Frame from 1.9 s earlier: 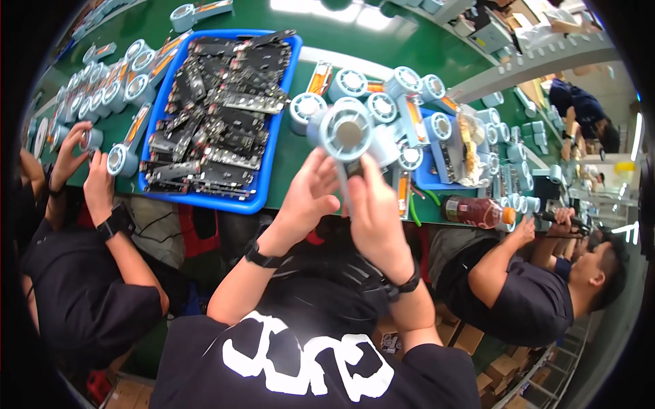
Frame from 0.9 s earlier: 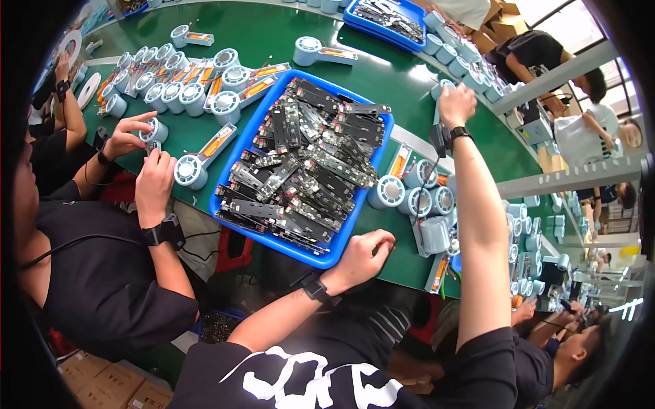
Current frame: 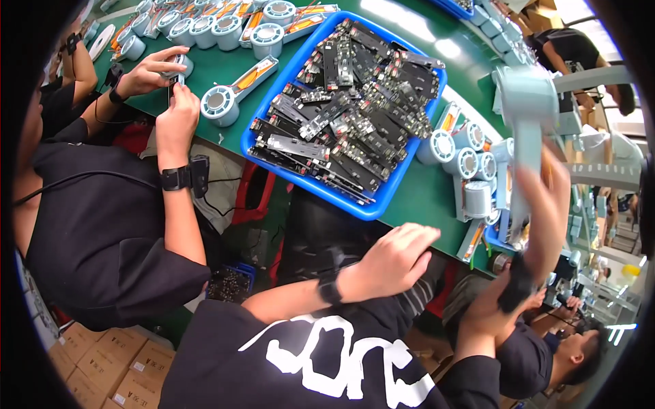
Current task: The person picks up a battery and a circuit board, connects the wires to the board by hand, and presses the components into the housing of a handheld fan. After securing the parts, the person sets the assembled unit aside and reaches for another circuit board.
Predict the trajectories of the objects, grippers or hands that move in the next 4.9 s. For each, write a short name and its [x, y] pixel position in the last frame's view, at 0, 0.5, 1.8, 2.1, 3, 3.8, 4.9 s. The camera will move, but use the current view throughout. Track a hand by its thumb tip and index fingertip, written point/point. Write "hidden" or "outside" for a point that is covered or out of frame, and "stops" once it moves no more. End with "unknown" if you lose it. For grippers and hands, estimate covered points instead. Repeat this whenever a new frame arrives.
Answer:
light blue handheld fan with circuit board fitted: [513, 103] [544, 150] stops
light blue handheld fan with exposed orange battery: [527, 121] [438, 198] stops
narrow black circuit board: hidden hidden [407, 241] [403, 217] [421, 217] [407, 217] [413, 214]
left hand: [423, 244]/[434, 225] [287, 146]/[284, 128] [410, 254]/[422, 232] [407, 206]/[417, 199] [433, 220]/[439, 206] [409, 205]/[418, 193] [415, 208]/[422, 197]
right hand: [518, 171]/[518, 151] [423, 220]/[436, 215] [447, 212]/[449, 204] [444, 212]/[450, 204] [437, 225]/[442, 220] [425, 210]/[431, 202] [427, 208]/[430, 204]

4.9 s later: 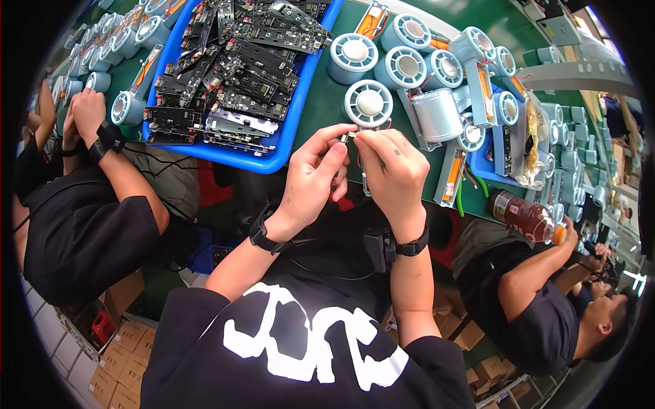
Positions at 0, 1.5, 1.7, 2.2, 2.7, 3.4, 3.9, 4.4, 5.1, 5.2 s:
narrow black circuit board: [344, 151] [372, 181] [376, 187] [399, 192] [391, 186] [395, 183] [392, 179] [391, 170] stops
left hand: [342, 143]/[354, 126] [353, 175]/[366, 157] [363, 156]/[374, 141] [371, 155]/[378, 144] [374, 154]/[378, 147] [370, 151]/[375, 144] [372, 158]/[374, 151] [373, 159]/[375, 151] [376, 157]/[380, 150] [376, 157]/[380, 149]
right hand: [361, 139]/[361, 133] [374, 171]/[397, 149] [381, 173]/[396, 151] [397, 172]/[400, 146] [392, 169]/[393, 150] [398, 166]/[397, 147] [391, 171]/[395, 150] [383, 171]/[391, 155] stops

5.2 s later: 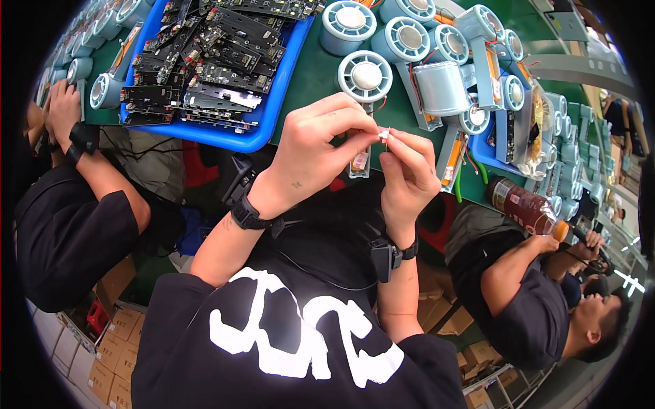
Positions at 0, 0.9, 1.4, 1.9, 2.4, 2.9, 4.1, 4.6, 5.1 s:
narrow black circuit board: [386, 145] [385, 145] [382, 153] [382, 151] [384, 148] [400, 163] [399, 172] [398, 175] [401, 180]
left hand: [371, 135]/[376, 126] [372, 140]/[371, 130] [371, 148]/[369, 135] [372, 149]/[367, 139] [371, 147]/[371, 129] [384, 171]/[386, 141] [383, 175]/[381, 153] [383, 173]/[380, 156] [382, 177]/[378, 160]
right hand: [377, 149]/[386, 135] [374, 152]/[387, 139] [370, 162]/[380, 149] [372, 161]/[381, 144] [371, 159]/[379, 140] [399, 184]/[392, 154] [401, 179]/[392, 164] [391, 181]/[392, 170] [390, 189]/[394, 174]

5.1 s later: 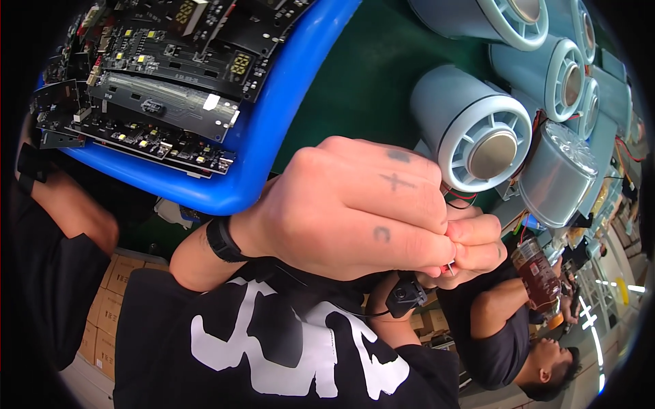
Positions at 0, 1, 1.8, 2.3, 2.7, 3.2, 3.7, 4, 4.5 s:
narrow black circuit board: [450, 268] [464, 244] [480, 224] [528, 155] [509, 166] [509, 155] [467, 170] [463, 166] [485, 161]
left hand: [433, 269]/[439, 251] [444, 246]/[460, 224] [425, 212]/[439, 197] [464, 141]/[476, 133] [437, 122]/[450, 113] [432, 143]/[446, 144] [443, 155]/[451, 142] [441, 155]/[447, 141] [453, 164]/[455, 149]
right hand: [433, 277]/[444, 249] [459, 263]/[452, 220] [470, 227]/[500, 195] [533, 160]/[545, 127] [507, 170]/[522, 137] [501, 161]/[520, 134] [450, 175]/[479, 169] [452, 168]/[476, 168] [478, 170]/[495, 152]

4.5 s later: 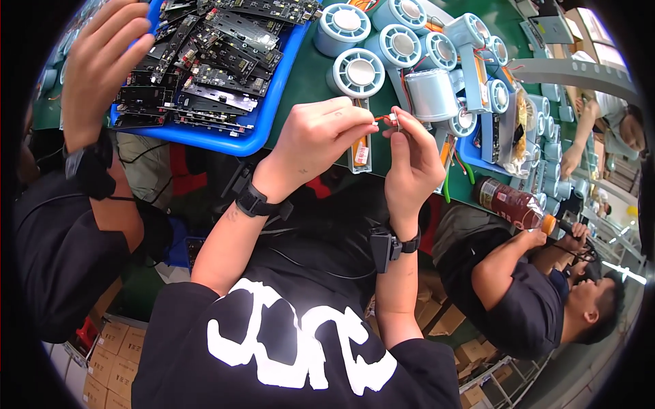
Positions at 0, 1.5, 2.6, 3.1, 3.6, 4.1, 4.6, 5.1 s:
right hand: [396, 133]/[398, 116] [379, 138]/[387, 122] [381, 134]/[387, 120] [392, 135]/[398, 121] [380, 142]/[390, 126] [385, 141]/[389, 124] [380, 141]/[387, 125] unknown

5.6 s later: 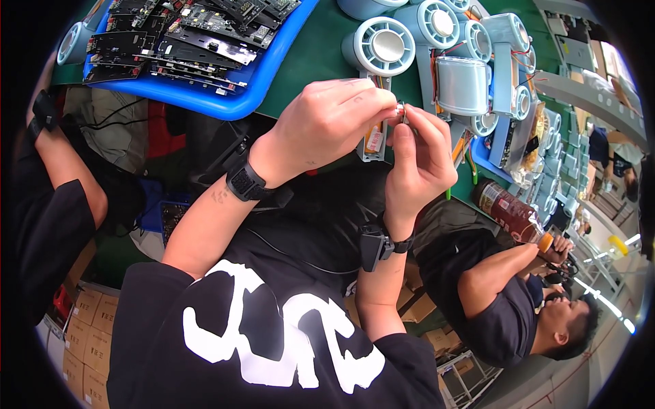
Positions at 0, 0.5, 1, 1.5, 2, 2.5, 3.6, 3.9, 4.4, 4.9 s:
narrow black circuit board: [406, 118] [407, 119] [407, 131] [397, 125] [392, 123] [392, 125] [389, 101] [394, 100] [383, 96] [391, 97]
left hand: [388, 116]/[386, 103] [388, 120]/[392, 105] [390, 132]/[393, 112] [380, 126]/[390, 110] [375, 125]/[394, 111] [378, 128]/[402, 111] [382, 110]/[384, 89] [363, 94]/[369, 75] [375, 100]/[382, 83] [369, 91]/[372, 82]

